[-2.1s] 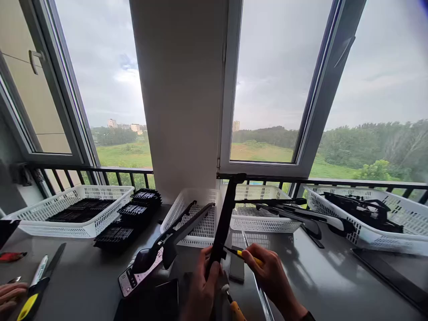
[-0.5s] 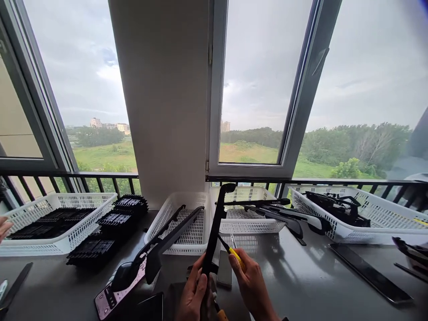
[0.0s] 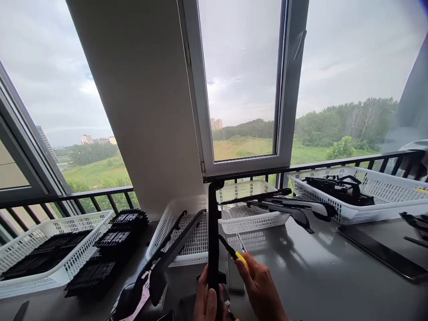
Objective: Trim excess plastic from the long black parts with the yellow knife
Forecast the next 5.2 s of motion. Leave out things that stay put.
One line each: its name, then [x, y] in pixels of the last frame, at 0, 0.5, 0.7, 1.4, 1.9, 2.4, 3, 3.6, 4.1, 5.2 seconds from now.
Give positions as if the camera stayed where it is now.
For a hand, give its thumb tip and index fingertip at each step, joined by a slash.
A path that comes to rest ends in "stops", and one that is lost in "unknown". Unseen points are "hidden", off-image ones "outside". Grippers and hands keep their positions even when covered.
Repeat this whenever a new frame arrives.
long black plastic part: [216, 254] [214, 253] [213, 255] [222, 258] [226, 260] [229, 261] [229, 261] [226, 284] [222, 283] [216, 290]
yellow-handled knife: [239, 258] [241, 258] [240, 259] [250, 256] [253, 253] [256, 253] [256, 252] [246, 259] [244, 254] [243, 260]
right hand: [238, 257]/[237, 271] [235, 260]/[238, 275] [234, 261]/[233, 269] [243, 256]/[241, 259] [248, 253]/[246, 259] [250, 252]/[249, 260] [250, 252]/[249, 258] [240, 260]/[241, 270] [239, 255]/[238, 266] [238, 261]/[240, 275]

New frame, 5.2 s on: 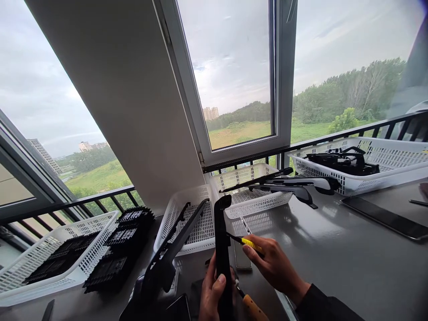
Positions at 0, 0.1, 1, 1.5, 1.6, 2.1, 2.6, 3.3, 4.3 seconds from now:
long black plastic part: [223, 272] [223, 272] [224, 290] [226, 293] [228, 295] [230, 297] [227, 295] [225, 298] [222, 303]
yellow-handled knife: [247, 243] [247, 244] [255, 245] [245, 245] [241, 252] [239, 257] [239, 257] [238, 264] [240, 257]
left hand: [220, 271]/[220, 248] [218, 272]/[220, 246] [218, 271]/[221, 245] [219, 271]/[217, 244] [220, 271]/[213, 245] stops
right hand: [242, 244]/[245, 256] [243, 244]/[254, 260] [243, 239]/[262, 255] [242, 239]/[256, 258] [234, 249]/[246, 266] [230, 254]/[237, 275] [230, 254]/[238, 275] [227, 263]/[241, 279] [232, 254]/[247, 271]

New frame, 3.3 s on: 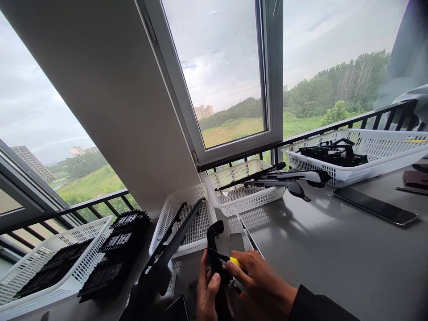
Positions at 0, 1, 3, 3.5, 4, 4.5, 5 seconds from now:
long black plastic part: [221, 297] [219, 302] [227, 234] [223, 243] [245, 251] [219, 253] [210, 256]
yellow-handled knife: [234, 261] [236, 255] [242, 240] [254, 252] [261, 254] [242, 239] [245, 264]
left hand: [214, 269]/[209, 247] [213, 269]/[209, 245] [198, 269]/[195, 251] [183, 263]/[196, 244] [228, 271]/[230, 254] [225, 268]/[225, 259] [212, 260]/[212, 249]
right hand: [222, 262]/[237, 277] [227, 252]/[243, 268] [235, 236]/[243, 255] [245, 226]/[242, 239] [252, 218]/[253, 236] [237, 234]/[245, 255] [227, 260]/[250, 272]

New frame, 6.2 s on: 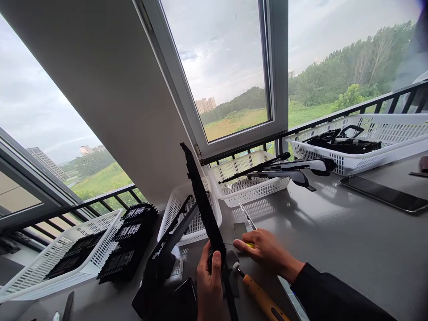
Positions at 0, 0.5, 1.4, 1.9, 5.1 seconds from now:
long black plastic part: [216, 243] [219, 242] [220, 241] [225, 241] [230, 243]
yellow-handled knife: [248, 244] [249, 241] [248, 242] [249, 236] [251, 254]
left hand: [215, 248]/[216, 235] [217, 249]/[219, 237] [219, 249]/[221, 239] [224, 254]/[226, 244] [233, 270]/[230, 244]
right hand: [232, 238]/[254, 252] [233, 235]/[254, 249] [232, 237]/[253, 251] [235, 229]/[255, 246] [234, 259]/[249, 259]

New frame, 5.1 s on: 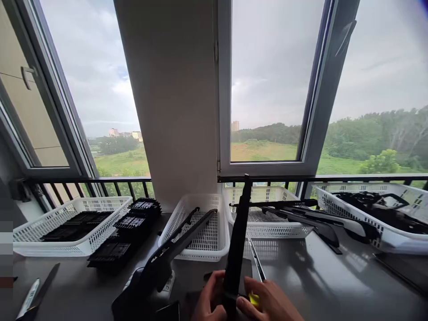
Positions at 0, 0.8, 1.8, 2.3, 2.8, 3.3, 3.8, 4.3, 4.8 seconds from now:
long black plastic part: [233, 276] [237, 283] [236, 286] [226, 284] [232, 286] [232, 292] [227, 297] [226, 294] outside
yellow-handled knife: [253, 300] [272, 268] [272, 277] [259, 300] [266, 285] [265, 284] [262, 287] [257, 286] [269, 290]
left hand: [231, 311]/[233, 278] [239, 306]/[240, 280] [233, 286]/[238, 281] [222, 275]/[226, 267] [233, 288]/[231, 269] [235, 307]/[230, 266] [226, 279]/[226, 266] [224, 273]/[221, 263] [245, 317]/[239, 302]
right hand: [233, 298]/[248, 306] [251, 260]/[276, 275] [254, 268]/[280, 284] [239, 300]/[266, 310] [245, 278]/[273, 295] [246, 277]/[273, 295] [241, 281]/[268, 298] [237, 281]/[264, 300] [248, 279]/[276, 293]

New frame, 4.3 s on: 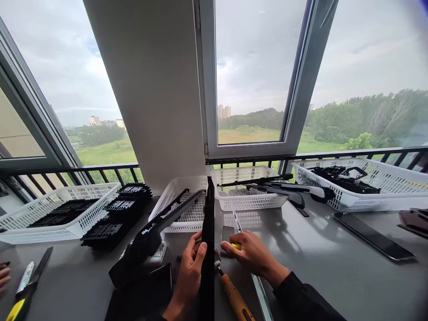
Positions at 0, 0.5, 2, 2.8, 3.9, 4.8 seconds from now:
long black plastic part: [208, 254] [222, 281] [203, 290] [227, 282] [224, 283] [220, 282]
yellow-handled knife: [235, 246] [243, 247] [230, 266] [248, 246] [236, 246] [229, 252]
left hand: [206, 238]/[205, 233] [221, 267]/[219, 259] [199, 267]/[203, 259] [226, 273]/[228, 256] [227, 283]/[226, 260] [225, 278]/[225, 265]
right hand: [218, 244]/[240, 256] [226, 241]/[249, 249] [213, 267]/[240, 271] [233, 242]/[255, 251] [229, 246]/[248, 262] [223, 249]/[242, 268]

